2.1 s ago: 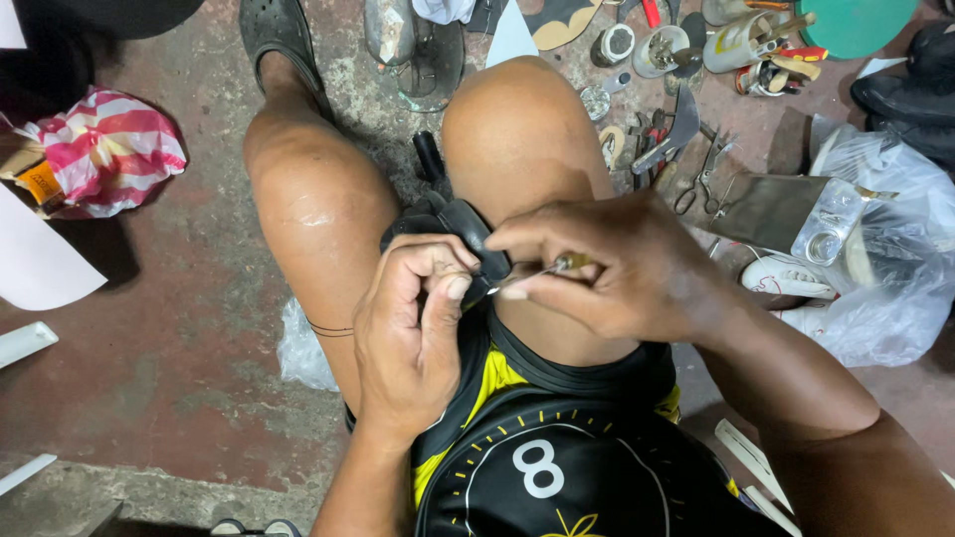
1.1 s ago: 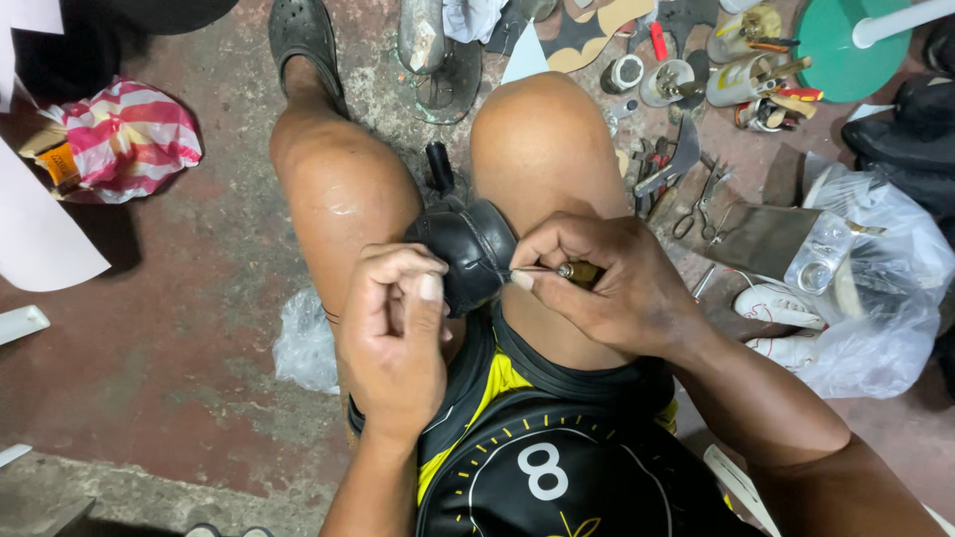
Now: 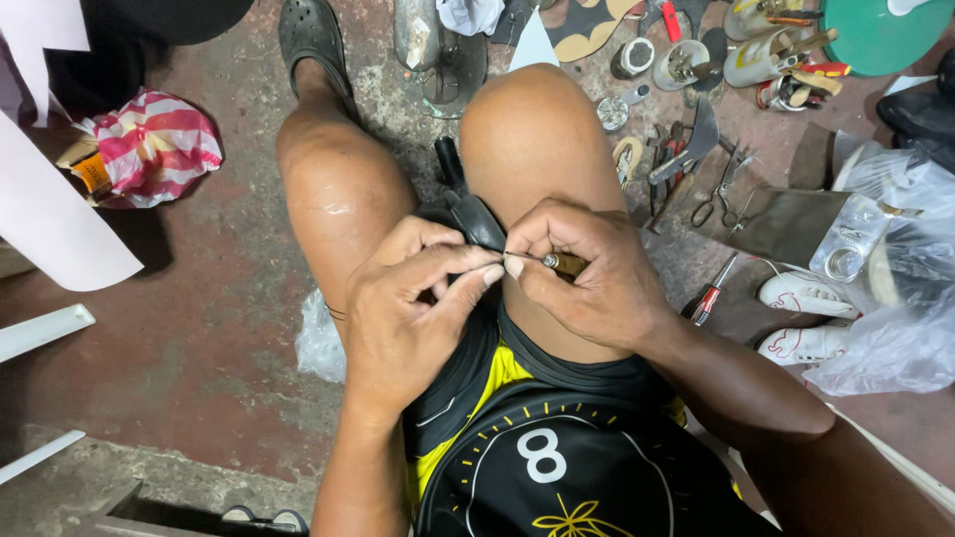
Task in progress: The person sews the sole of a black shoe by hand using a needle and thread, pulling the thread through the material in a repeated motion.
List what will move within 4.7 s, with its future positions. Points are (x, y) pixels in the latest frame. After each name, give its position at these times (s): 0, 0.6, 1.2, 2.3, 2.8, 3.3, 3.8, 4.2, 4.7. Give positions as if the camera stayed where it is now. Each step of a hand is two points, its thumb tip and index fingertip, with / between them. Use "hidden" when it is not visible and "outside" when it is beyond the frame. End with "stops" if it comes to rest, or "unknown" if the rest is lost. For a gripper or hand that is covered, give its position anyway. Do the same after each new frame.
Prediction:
black leather shoe: (469, 227) (469, 227) (469, 227) (469, 227) (458, 255) (488, 238) (495, 229) (497, 240) (483, 234)
stitching awl: (557, 263) (580, 276) (630, 305) (531, 279) (538, 272) (623, 246) (631, 235) (590, 257) (577, 253)
black thread: (503, 260) (479, 282) (539, 315) (515, 305) (421, 299) (430, 297) (412, 262) (360, 282) (362, 284)
left hand: (488, 272)/(484, 250) (457, 293)/(448, 258) (530, 330)/(519, 226) (527, 313)/(457, 194) (416, 311)/(404, 271) (415, 314)/(369, 365) (372, 302)/(385, 283) (481, 267)/(493, 248) (482, 259)/(486, 254)
right hand: (517, 264)/(519, 255) (532, 302)/(542, 248) (572, 336)/(579, 323) (549, 298)/(529, 259) (499, 305)/(478, 221) (573, 267)/(566, 194) (569, 268)/(570, 187) (537, 292)/(531, 195) (532, 292)/(550, 177)

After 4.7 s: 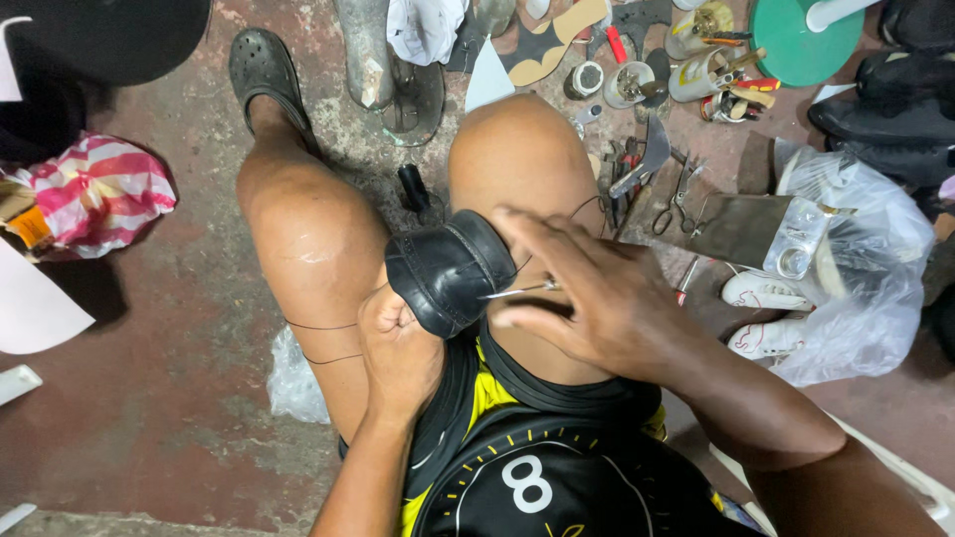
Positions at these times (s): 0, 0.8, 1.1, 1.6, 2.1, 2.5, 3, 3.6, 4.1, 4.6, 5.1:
black leather shoe: (451, 268) (443, 276) (427, 286) (428, 276) (427, 280) (421, 282) (416, 286) (428, 294) (435, 288) (445, 286) (443, 284)
stitching awl: (543, 285) (530, 278) (536, 263) (507, 294) (497, 293) (507, 282) (494, 295) (542, 275) (573, 258) (513, 291) (504, 294)
black thread: (331, 327) (336, 327) (489, 245) (517, 265) (517, 265) (517, 265) (517, 265) (353, 382) (383, 353) (314, 364) (314, 356)
left hand: (452, 292)/(455, 287) (465, 315)/(466, 298) (430, 342)/(448, 283) (444, 299)/(455, 283) (453, 300)/(454, 288) (471, 309)/(452, 284) (486, 314)/(460, 283) (254, 405)/(264, 410) (403, 370)/(389, 365) (427, 309)/(445, 287) (443, 313)/(466, 304)
right hand: (503, 324)/(511, 215) (479, 276)/(503, 285) (527, 252)/(535, 267) (546, 315)/(515, 285) (536, 315)/(508, 284) (576, 332)/(520, 280) (526, 298)/(527, 295) (537, 285)/(543, 270) (547, 275)/(555, 266) (523, 300)/(522, 287) (512, 305)/(520, 293)

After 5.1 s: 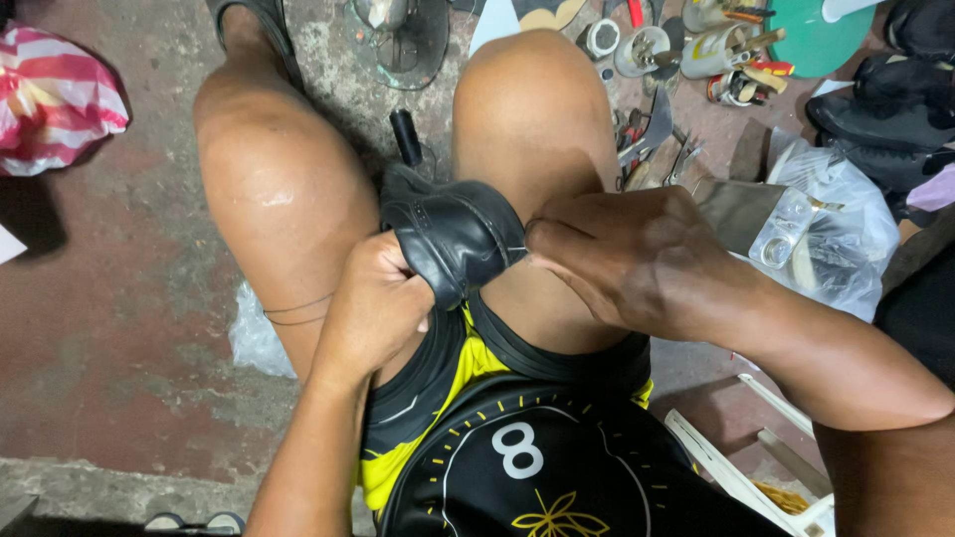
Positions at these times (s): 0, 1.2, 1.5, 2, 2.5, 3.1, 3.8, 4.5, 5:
stitching awl: (525, 249) (621, 248) (627, 256) (555, 308) (630, 258) (559, 257) (556, 260) (650, 310) (573, 239)
black thread: (303, 307) (526, 248) (553, 251) (539, 231) (535, 274) (472, 256) (479, 271) (541, 302) (529, 289)
left hand: (446, 271)/(471, 263) (492, 309)/(467, 284) (550, 268)/(535, 242) (500, 260)/(494, 244) (435, 278)/(425, 255) (430, 245)/(414, 209) (444, 252)/(446, 210) (453, 338)/(483, 282) (546, 329)/(485, 204)
right hand: (532, 262)/(544, 249) (568, 258)/(617, 245) (570, 264)/(606, 237) (539, 345)/(577, 287) (583, 289)/(600, 288) (499, 286)/(496, 243) (517, 275)/(513, 263) (587, 333)/(588, 312) (572, 236)/(580, 215)

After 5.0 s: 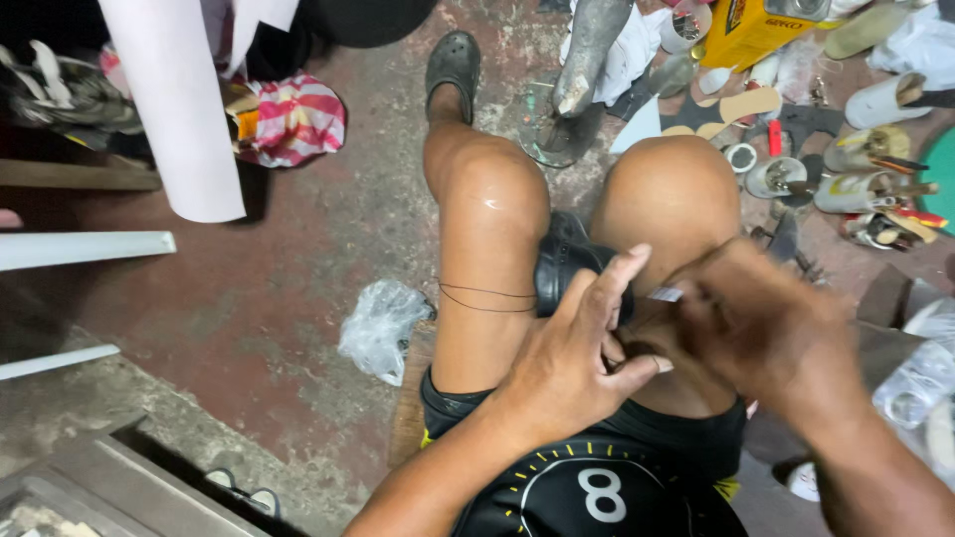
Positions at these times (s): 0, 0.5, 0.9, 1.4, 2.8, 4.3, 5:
black leather shoe: (570, 265) (570, 265) (576, 283) (588, 277) (573, 279) (569, 261) (569, 244)
stitching awl: (689, 301) (681, 350) (626, 324) (697, 324) (724, 316) (763, 365) (635, 296)
black thread: (642, 331) (675, 276) (679, 264) (441, 302) (463, 290) (695, 262) (689, 255)
left hand: (652, 369)/(631, 246) (648, 370)/(616, 243) (521, 329)/(523, 274) (564, 325)/(506, 354) (574, 296)/(586, 288) (583, 287)/(592, 278) (585, 285)/(587, 270)
right hand: (688, 299)/(701, 282) (691, 352)/(694, 331) (585, 350)/(605, 266) (642, 331)/(658, 266) (655, 349)/(697, 228) (778, 252)/(756, 251) (662, 327)/(645, 285)

